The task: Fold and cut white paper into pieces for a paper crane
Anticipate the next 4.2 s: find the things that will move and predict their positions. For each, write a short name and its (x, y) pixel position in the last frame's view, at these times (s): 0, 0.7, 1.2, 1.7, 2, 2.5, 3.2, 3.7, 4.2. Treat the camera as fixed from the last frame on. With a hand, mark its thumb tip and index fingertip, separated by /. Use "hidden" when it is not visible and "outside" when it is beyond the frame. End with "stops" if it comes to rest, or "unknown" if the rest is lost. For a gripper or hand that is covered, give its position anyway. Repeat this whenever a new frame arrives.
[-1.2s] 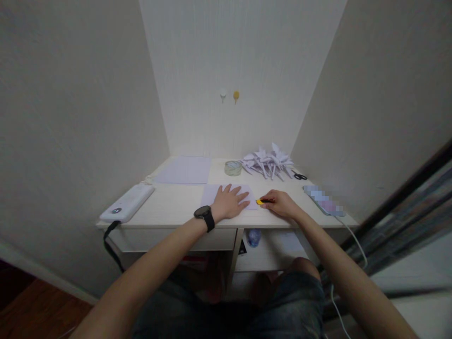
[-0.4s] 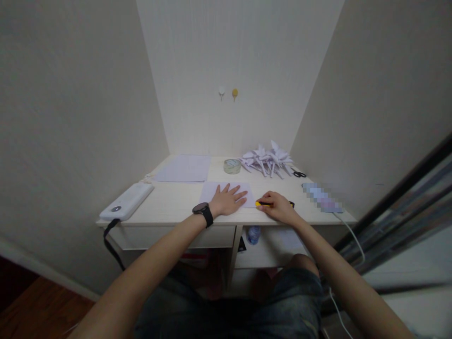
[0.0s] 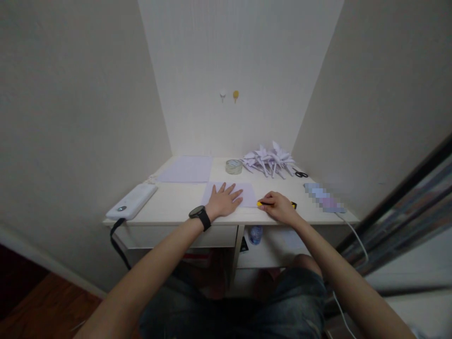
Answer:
yellow and black utility knife: (268, 204) (266, 207) (269, 205) (272, 203) (274, 202) (277, 199) (271, 204) stops
white paper sheet: (232, 195) (232, 195) (232, 195) (232, 197) (232, 198) (234, 187) (234, 184) (235, 199) (244, 186)
right hand: (260, 206)/(258, 203) (262, 208)/(257, 205) (263, 207)/(258, 205) (266, 205)/(262, 202) (266, 200)/(265, 200) (268, 198)/(269, 199) (253, 177)/(254, 183) (240, 171)/(249, 180) (252, 168)/(258, 177)

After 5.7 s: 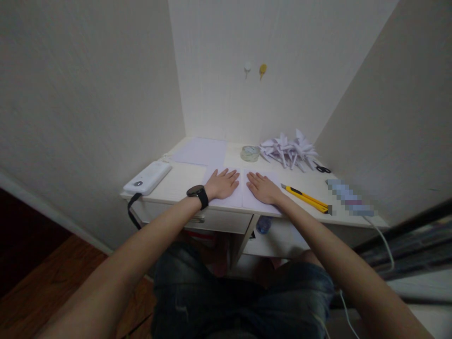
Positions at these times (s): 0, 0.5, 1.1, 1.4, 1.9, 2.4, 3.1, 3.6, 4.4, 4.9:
yellow and black utility knife: (307, 198) (307, 198) (307, 198) (307, 198) (307, 198) (307, 198) (306, 188) (299, 173) stops
white paper sheet: (258, 189) (262, 187) (263, 183) (263, 183) (263, 183) (263, 183) (255, 182) (254, 182) (249, 184) (254, 180)
white paper sheet: (222, 186) (218, 183) (216, 182) (220, 185) (209, 175) (205, 161) (209, 160) stops
left hand: (238, 183)/(240, 175) (233, 196)/(232, 177) (223, 207)/(223, 188) (219, 214)/(222, 196) (210, 196)/(212, 183) (210, 171)/(213, 167) (246, 197)/(244, 185) (247, 197)/(244, 185) stops
right hand: (248, 184)/(248, 175) (252, 196)/(249, 180) (253, 202)/(252, 187) (255, 200)/(255, 186) (254, 203)/(252, 189) (252, 204)/(249, 191) (293, 190)/(293, 184) (290, 176)/(293, 179) (253, 163)/(258, 163) unknown

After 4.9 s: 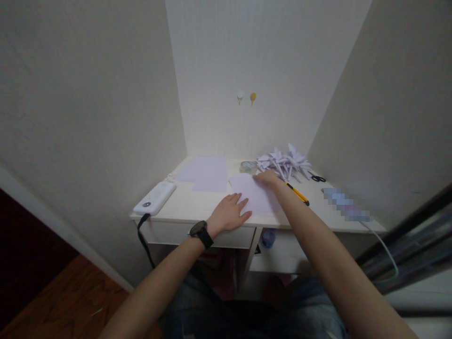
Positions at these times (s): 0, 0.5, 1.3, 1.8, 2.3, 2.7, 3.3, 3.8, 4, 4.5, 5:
white paper sheet: (254, 194) (258, 188) (266, 192) (264, 191) (264, 189) (265, 192) (263, 196) (255, 194) (254, 195) (252, 189) (265, 192)
left hand: (252, 213)/(247, 199) (246, 201)/(241, 187) (239, 183)/(237, 186) (237, 181)/(239, 182) (235, 180)/(237, 176) (235, 182)/(238, 177) (233, 177)/(236, 174) (233, 174)/(227, 172) (234, 177)/(230, 176) (233, 177)/(228, 171) (237, 179)/(235, 180)

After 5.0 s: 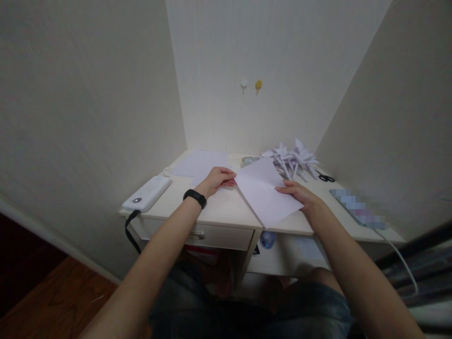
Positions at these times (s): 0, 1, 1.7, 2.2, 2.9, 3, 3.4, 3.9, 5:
white paper sheet: (267, 191) (271, 194) (263, 192) (255, 179) (259, 173) (260, 173) (259, 172) (258, 167) (265, 143)
left hand: (237, 176)/(235, 177) (239, 181)/(243, 177) (237, 166)/(235, 167) (247, 164)/(242, 160) (253, 164)/(255, 158) (254, 163)/(256, 157) (255, 162)/(256, 157) (251, 159)/(253, 156) (267, 132)/(265, 131)
right hand: (276, 191)/(272, 186) (278, 190)/(273, 185) (276, 190)/(270, 184) (271, 172)/(267, 159) (262, 154)/(267, 148) (262, 153)/(267, 148) (263, 152)/(268, 149) (265, 141)/(267, 144) (264, 112)/(265, 118)

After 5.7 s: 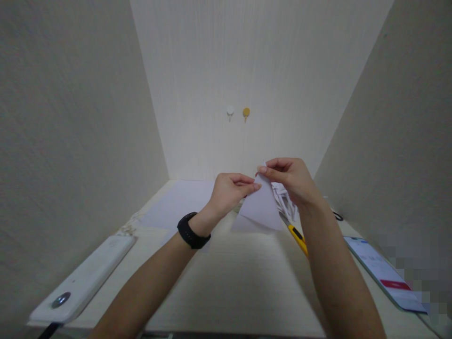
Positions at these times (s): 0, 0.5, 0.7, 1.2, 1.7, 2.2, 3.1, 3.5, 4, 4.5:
left hand: (262, 186)/(256, 184) (261, 187)/(256, 186) (261, 187)/(256, 186) (261, 188)/(257, 187) (264, 190)/(258, 188) (263, 190)/(257, 188) (262, 188)/(255, 185) (259, 183)/(251, 182) (256, 180)/(248, 180) (253, 174)/(244, 174)
right hand: (257, 170)/(262, 170) (259, 168)/(263, 167) (259, 168)/(263, 167) (261, 167)/(264, 168) (260, 163)/(263, 166) (262, 162)/(265, 165) (260, 163)/(263, 167) (255, 172)/(261, 175) (254, 175)/(257, 178) (252, 175)/(257, 182)

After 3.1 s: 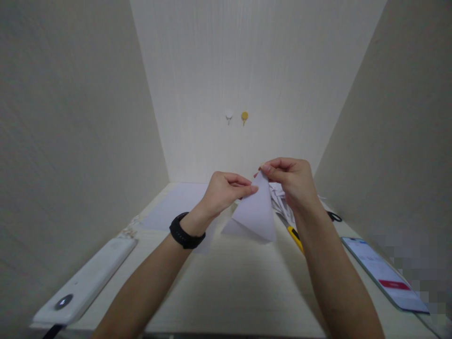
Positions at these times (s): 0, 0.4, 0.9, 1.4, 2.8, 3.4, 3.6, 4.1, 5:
white paper sheet: (254, 211) (254, 206) (253, 210) (254, 203) (248, 201) (240, 200) (241, 198) (232, 196) (237, 193)
left hand: (261, 190)/(254, 187) (257, 185)/(250, 184) (255, 182)/(247, 182) (252, 177)/(243, 177) (241, 162)/(238, 170) (234, 160)/(231, 167) (232, 157)/(229, 165) (228, 155)/(223, 162) (227, 153)/(224, 161)
right hand: (258, 165)/(262, 170) (254, 174)/(259, 177) (253, 177)/(256, 180) (251, 178)/(256, 184) (247, 183)/(251, 191) (243, 186)/(249, 196) (245, 182)/(244, 184) (245, 191)/(249, 195) (264, 178)/(261, 176)

